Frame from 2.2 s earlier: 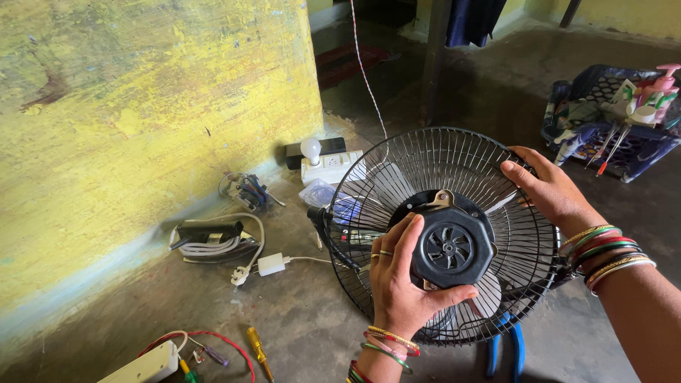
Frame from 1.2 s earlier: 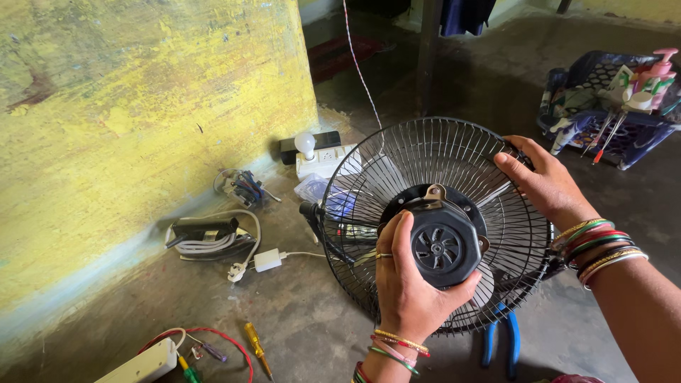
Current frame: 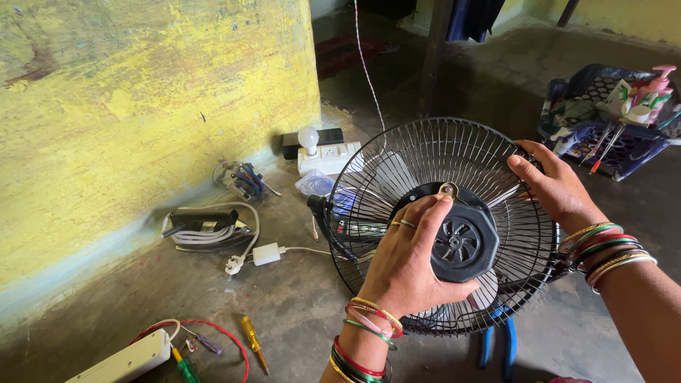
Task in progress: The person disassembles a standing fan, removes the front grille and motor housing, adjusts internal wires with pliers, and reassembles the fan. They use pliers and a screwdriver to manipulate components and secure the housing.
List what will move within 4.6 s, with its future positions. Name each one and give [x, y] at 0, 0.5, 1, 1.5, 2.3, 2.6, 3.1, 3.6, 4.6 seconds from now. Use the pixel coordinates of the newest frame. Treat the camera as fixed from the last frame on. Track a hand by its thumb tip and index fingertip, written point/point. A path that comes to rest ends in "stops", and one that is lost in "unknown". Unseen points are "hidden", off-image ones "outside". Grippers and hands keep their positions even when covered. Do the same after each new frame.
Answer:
black wire-cage fan: [443, 221] [444, 222] [441, 226] [435, 240] [443, 241] [443, 240] [437, 245] [436, 245] [431, 242]
black octagonal motor cover: [455, 240] [462, 239] [492, 258] [463, 282] [478, 273] [475, 279] [456, 275] [453, 276] [445, 277]
left hand: [473, 284]/[448, 196] [481, 287]/[455, 194] [501, 303]/[492, 222] [481, 301]/[450, 250] [491, 295]/[466, 242] [482, 305]/[472, 247] [463, 312]/[458, 241] [460, 313]/[450, 241] [459, 306]/[434, 253]
right hand: [510, 158]/[520, 144] [515, 156]/[522, 144] [516, 159]/[507, 144] [472, 171]/[469, 145] [459, 189]/[467, 149] [458, 191]/[469, 147] [451, 189]/[461, 148] [445, 190]/[458, 150] [445, 188]/[459, 148]

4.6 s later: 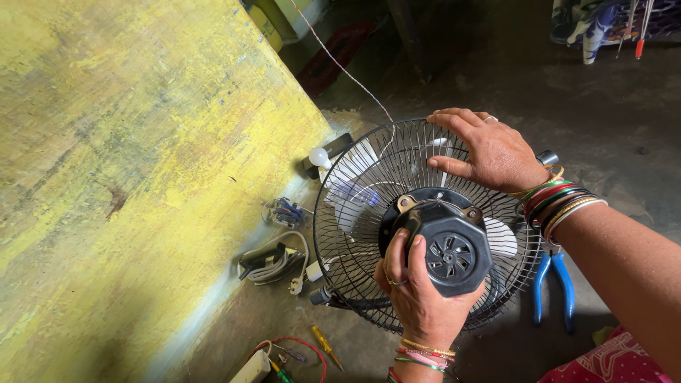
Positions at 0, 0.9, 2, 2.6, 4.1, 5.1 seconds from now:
black octagonal motor cover: [448, 253] [451, 252] [449, 248] [442, 253] [441, 259] [437, 263]
left hand: [482, 274]/[419, 239] [485, 284]/[433, 207] [492, 273]/[412, 218] [482, 270]/[400, 235] [499, 268]/[409, 252] [493, 265]/[406, 253]
right hand: [428, 165]/[434, 118] [428, 165]/[433, 118] [432, 162]/[438, 118] [427, 167]/[434, 121] [439, 164]/[448, 117] [438, 165]/[447, 117]

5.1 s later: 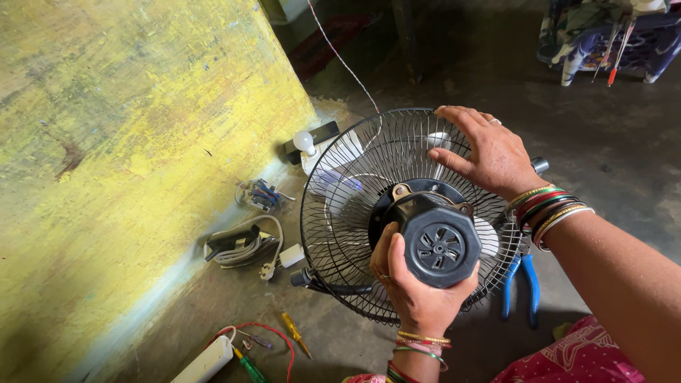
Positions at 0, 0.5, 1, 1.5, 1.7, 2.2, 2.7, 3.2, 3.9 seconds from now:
left hand: [475, 256]/[398, 236] [471, 250]/[397, 228] [466, 252]/[391, 228] [460, 250]/[390, 220] [460, 250]/[391, 223] [463, 251]/[390, 217] [412, 305]/[360, 269] [407, 299]/[360, 267] [468, 273]/[393, 217]
right hand: [430, 156]/[442, 112] [432, 154]/[442, 109] [450, 177]/[458, 123] [450, 184]/[458, 125] [452, 186]/[459, 126] [473, 198]/[479, 145] [463, 323]/[453, 313] [447, 329]/[443, 325] [510, 243]/[509, 226]

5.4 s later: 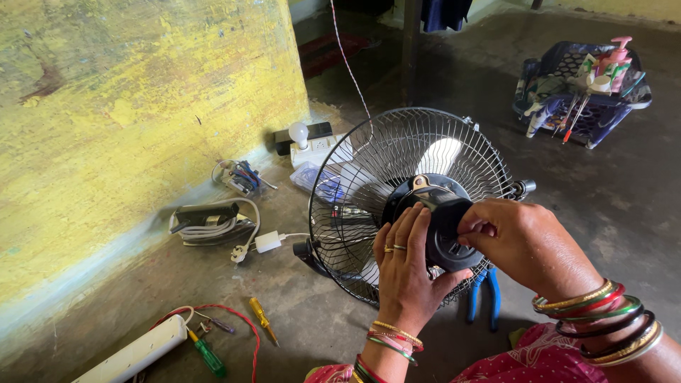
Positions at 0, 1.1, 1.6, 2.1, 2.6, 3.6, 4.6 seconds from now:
yellow-handled screwdriver: [263, 319] [263, 319] [263, 319] [263, 319] [267, 308] [519, 302] [534, 266]
left hand: [474, 271]/[424, 211] [466, 271]/[421, 206] [312, 265]/[297, 245] [283, 323]/[269, 324] [281, 336]/[277, 338] [408, 279]/[406, 270] [450, 273]/[439, 187]
right hand: [462, 235]/[461, 221] [474, 232]/[478, 227] [363, 317]/[364, 309] [335, 334]/[338, 328] [332, 348]/[334, 342] [483, 296]/[473, 239] [527, 275]/[532, 251]

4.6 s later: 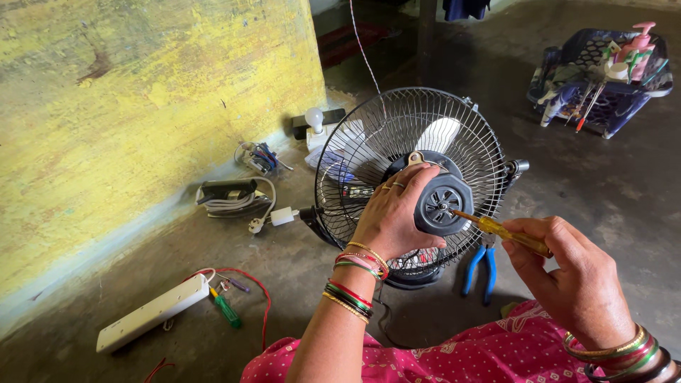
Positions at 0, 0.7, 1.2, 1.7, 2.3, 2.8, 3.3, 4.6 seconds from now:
black wire-cage fan: [411, 181] [411, 181] [410, 181] [411, 182] [412, 182] [411, 182] [411, 181] [419, 216]
black octagonal motor cover: [442, 203] [442, 203] [442, 204] [442, 204] [444, 204] [445, 204] [446, 201] [433, 171]
yellow-handled screwdriver: [498, 229] [493, 227] [475, 225] [481, 221] [474, 218] [469, 219] [485, 206] [443, 94]
left hand: [443, 247]/[435, 167] [443, 245]/[436, 167] [441, 245]/[436, 168] [441, 244]/[437, 168] [442, 246]/[437, 169] [442, 245]/[438, 169] [446, 241]/[437, 166] [439, 202]/[427, 151]
right hand: [510, 248]/[516, 227] [505, 245]/[508, 222] [495, 261]/[492, 231] [499, 237]/[507, 219] [505, 250]/[483, 207] [504, 258]/[476, 221] [498, 217]/[496, 183] [453, 120]/[442, 110]

